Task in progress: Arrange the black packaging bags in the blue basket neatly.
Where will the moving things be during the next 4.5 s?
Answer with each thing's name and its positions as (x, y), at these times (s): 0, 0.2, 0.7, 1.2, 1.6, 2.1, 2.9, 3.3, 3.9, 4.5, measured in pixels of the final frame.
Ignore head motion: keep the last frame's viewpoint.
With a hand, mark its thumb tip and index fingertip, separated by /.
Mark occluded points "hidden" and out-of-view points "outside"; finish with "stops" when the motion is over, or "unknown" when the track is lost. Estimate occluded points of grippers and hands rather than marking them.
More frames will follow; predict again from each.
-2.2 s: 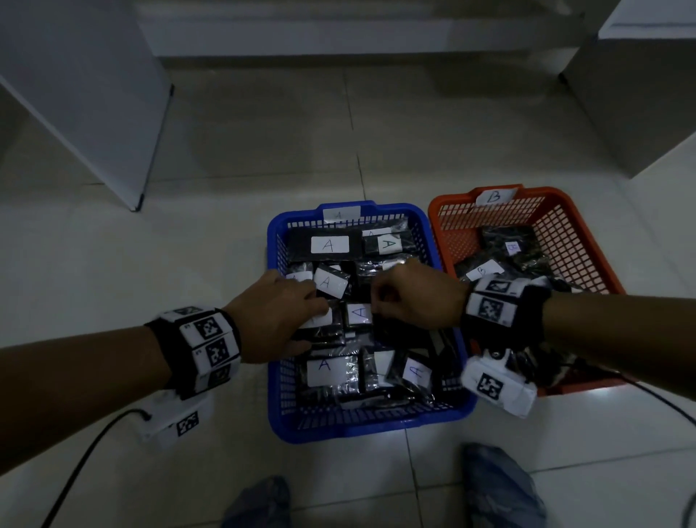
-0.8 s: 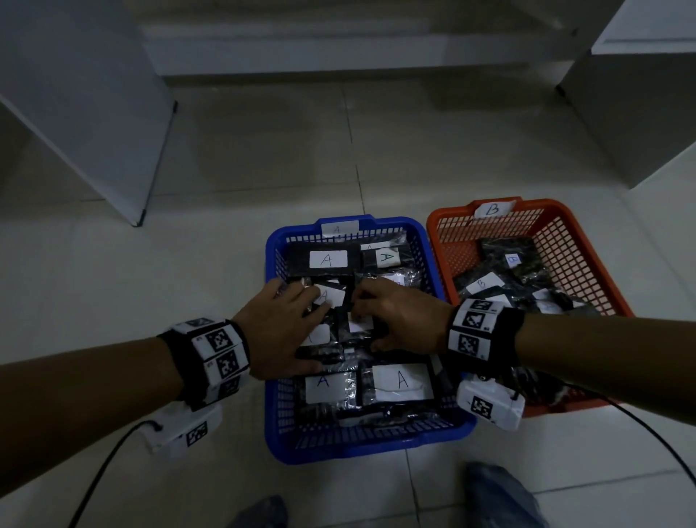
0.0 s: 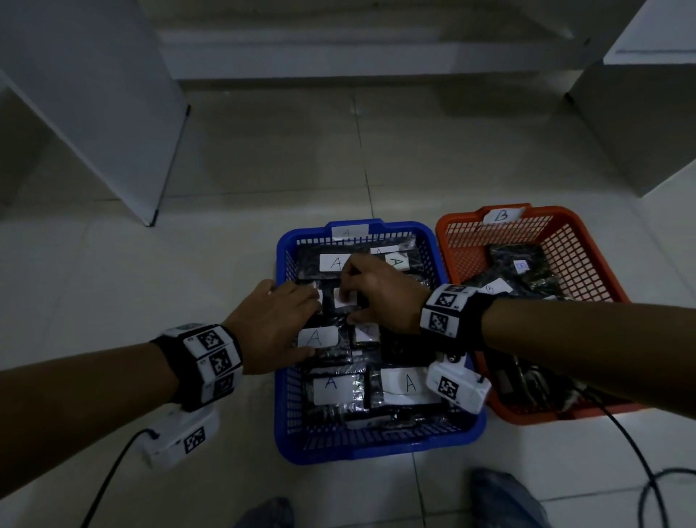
wide black bag with large A label: (407, 385) (407, 385) (402, 387) (380, 387) (343, 401) (343, 401) (343, 408) stops
flat black bag labeled A: (336, 390) (336, 390) (342, 390) (326, 394) hidden hidden (406, 393) stops
small black bag labeled A: hidden hidden hidden hidden hidden (405, 410) (424, 415) (424, 415) (372, 382) (363, 373)
left hand: (316, 353)/(316, 311) (314, 354)/(316, 311) (324, 396)/(322, 392) (313, 389)/(301, 386) (311, 418)/(316, 408) (318, 417)/(321, 394) (319, 405)/(323, 401) (313, 411)/(316, 403) (311, 401)/(314, 396) (322, 402)/(333, 392)
right hand: (352, 320)/(348, 300) (349, 324)/(351, 303) (427, 411)/(413, 372) (393, 411)/(378, 368) (361, 380)/(371, 373) (404, 400)/(410, 399) (350, 371)/(357, 376) (421, 409)/(415, 383) (379, 366)/(378, 366) (412, 386)/(409, 375)

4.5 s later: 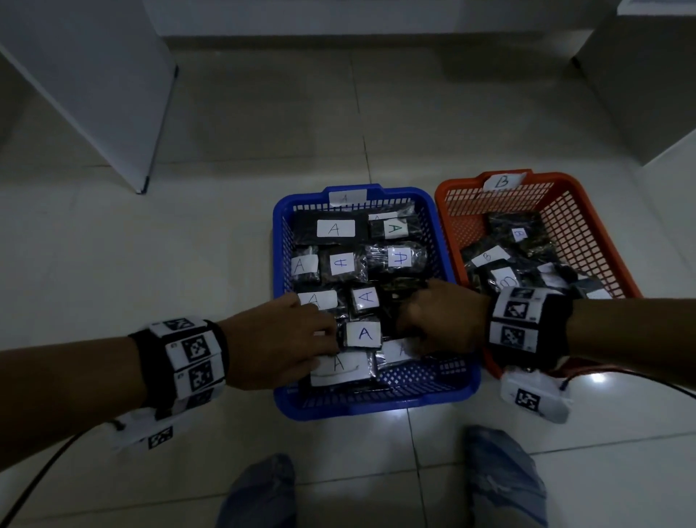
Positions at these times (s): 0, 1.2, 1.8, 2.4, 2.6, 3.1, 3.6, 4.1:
flat black bag labeled A: (400, 351) (419, 342) hidden hidden hidden hidden hidden hidden
medium black bag labeled A: hidden hidden hidden hidden hidden (386, 379) (360, 353) (326, 355)
left hand: (320, 362)/(331, 353) (308, 379)/(336, 348) (315, 378)/(355, 344) (308, 380)/(327, 356) (313, 389)/(327, 358) (313, 396)/(330, 356) (310, 343)/(312, 333) (313, 357)/(324, 351)
right hand: (408, 348)/(405, 338) (417, 323)/(417, 330) (383, 356)/(387, 354) (374, 377)/(384, 384) (368, 390)/(386, 392) (397, 357)/(405, 360) (369, 326)/(386, 342) (386, 275)/(385, 276)

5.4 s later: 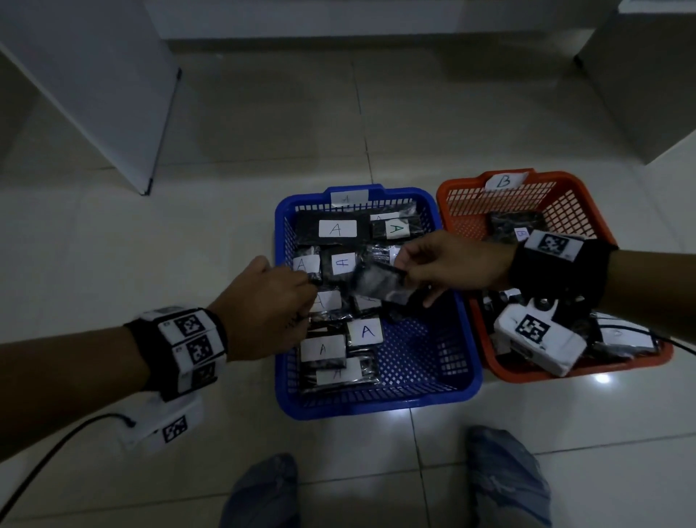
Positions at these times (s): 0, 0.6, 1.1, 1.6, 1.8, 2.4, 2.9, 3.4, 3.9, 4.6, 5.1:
flat black bag labeled A: (381, 283) (331, 304) (341, 310) stops
small black bag labeled A: hidden hidden hidden hidden hidden (336, 282) (349, 270) (345, 283) (343, 284) (344, 290) (343, 293)
glossy black bag with white label: hidden hidden hidden (396, 289) (396, 286) (401, 273) (398, 285) (403, 292) (407, 299) (395, 291) (397, 293)
left hand: (303, 323)/(298, 317) (297, 289)/(308, 281) (308, 323)/(315, 309) (312, 338)/(326, 312) (308, 340)/(324, 313) (353, 294)/(354, 272) (342, 288)/(349, 259) (340, 301)/(344, 273) (336, 304)/(340, 276) (337, 307)/(342, 283) (337, 309)/(341, 287)
right hand: (404, 278)/(398, 278) (363, 329)/(364, 317) (392, 268)/(385, 266) (410, 297)/(413, 278) (412, 288)/(417, 280) (413, 259)/(414, 256) (411, 299)/(406, 290) (402, 308)/(402, 300) (419, 297)/(411, 293) (411, 296)/(404, 290) (405, 287)/(410, 284)

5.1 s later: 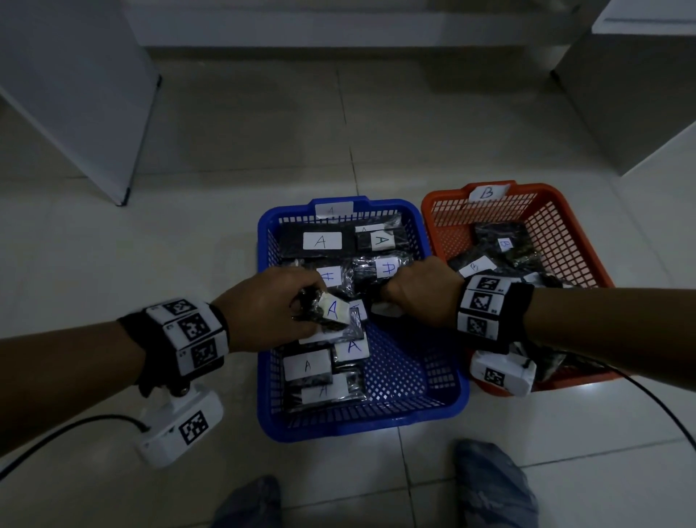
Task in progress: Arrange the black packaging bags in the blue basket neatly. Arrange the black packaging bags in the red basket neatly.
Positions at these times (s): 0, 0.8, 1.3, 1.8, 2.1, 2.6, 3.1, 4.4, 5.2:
small black bag labeled A: (328, 308) (355, 291) (388, 328) (385, 320) (382, 320) (390, 320) (390, 320) (390, 320) hidden
black bag with tiny B label: (505, 244) (505, 244) (505, 244) (505, 244) (505, 244) (505, 244) (505, 244) (505, 244) (487, 235)
left hand: (322, 325)/(326, 303) (356, 316)/(354, 284) (326, 346)/(330, 324) (327, 347)/(328, 338) (326, 354)/(326, 347) (310, 310)/(314, 304) (319, 284)/(320, 277) (526, 218)/(525, 214) (481, 243)/(480, 222)
right hand: (391, 300)/(396, 296) (376, 302)/(373, 285) (403, 340)/(413, 320) (393, 314)/(391, 308) (391, 316)/(393, 312) (390, 303)/(384, 298) (392, 262)/(389, 261) (538, 211)/(524, 215) (509, 253)/(500, 242)

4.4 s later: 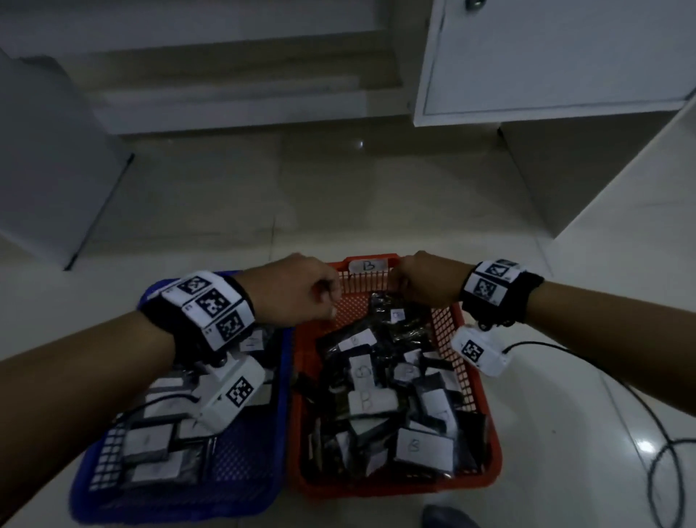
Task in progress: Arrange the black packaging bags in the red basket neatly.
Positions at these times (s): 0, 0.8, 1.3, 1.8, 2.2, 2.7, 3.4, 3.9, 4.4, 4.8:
black bag labeled B: (356, 341) (354, 334) (350, 312) (350, 313) (349, 314) (348, 314) (344, 314) (349, 317) stops
black bag with tiny B label: (397, 316) (375, 306) (386, 304) (393, 316) (394, 316) (395, 316) (397, 306) (400, 302) (400, 305) (397, 307)
left hand: (338, 309)/(340, 304) (320, 325)/(329, 302) (329, 325)/(333, 308) (329, 331)/(330, 318) (330, 333)/(335, 319) (333, 341)/(333, 329) stops
right hand: (407, 288)/(400, 290) (377, 331)/(374, 317) (374, 298)/(380, 294) (414, 343)/(411, 333) (365, 335)/(369, 336) (397, 329)/(405, 305) (410, 286)/(389, 263) (421, 273)/(404, 275) (414, 279)/(398, 274) (407, 286)/(405, 280)

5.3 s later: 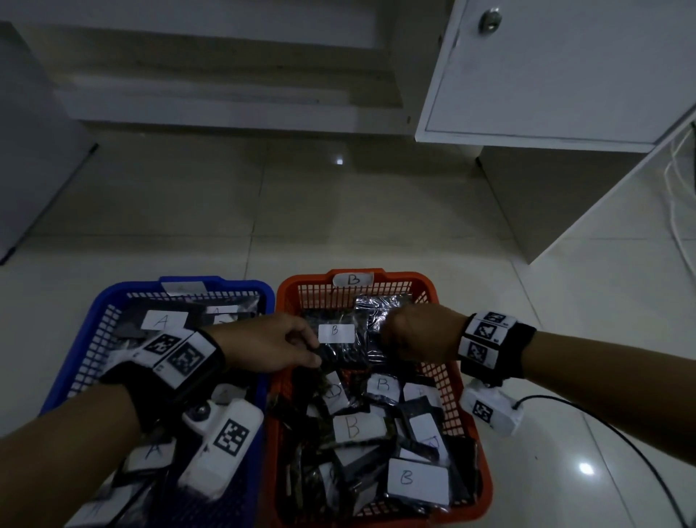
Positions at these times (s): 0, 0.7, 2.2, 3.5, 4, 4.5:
small black bag labeled B: (383, 386) (396, 378) hidden (388, 379) (388, 374) (395, 317)
slim black bag: (284, 409) (284, 409) (284, 409) (286, 412) (298, 401) (344, 307)
left hand: (325, 357)/(323, 345) (324, 357)/(322, 348) (305, 370)/(305, 356) (295, 400)/(303, 382) (290, 382)/(296, 373) (330, 307)/(336, 301)
right hand: (395, 346)/(383, 344) (408, 354)/(381, 357) (338, 377)/(332, 352) (377, 341)/(368, 337) (382, 362)/(377, 355) (398, 304)/(400, 304)

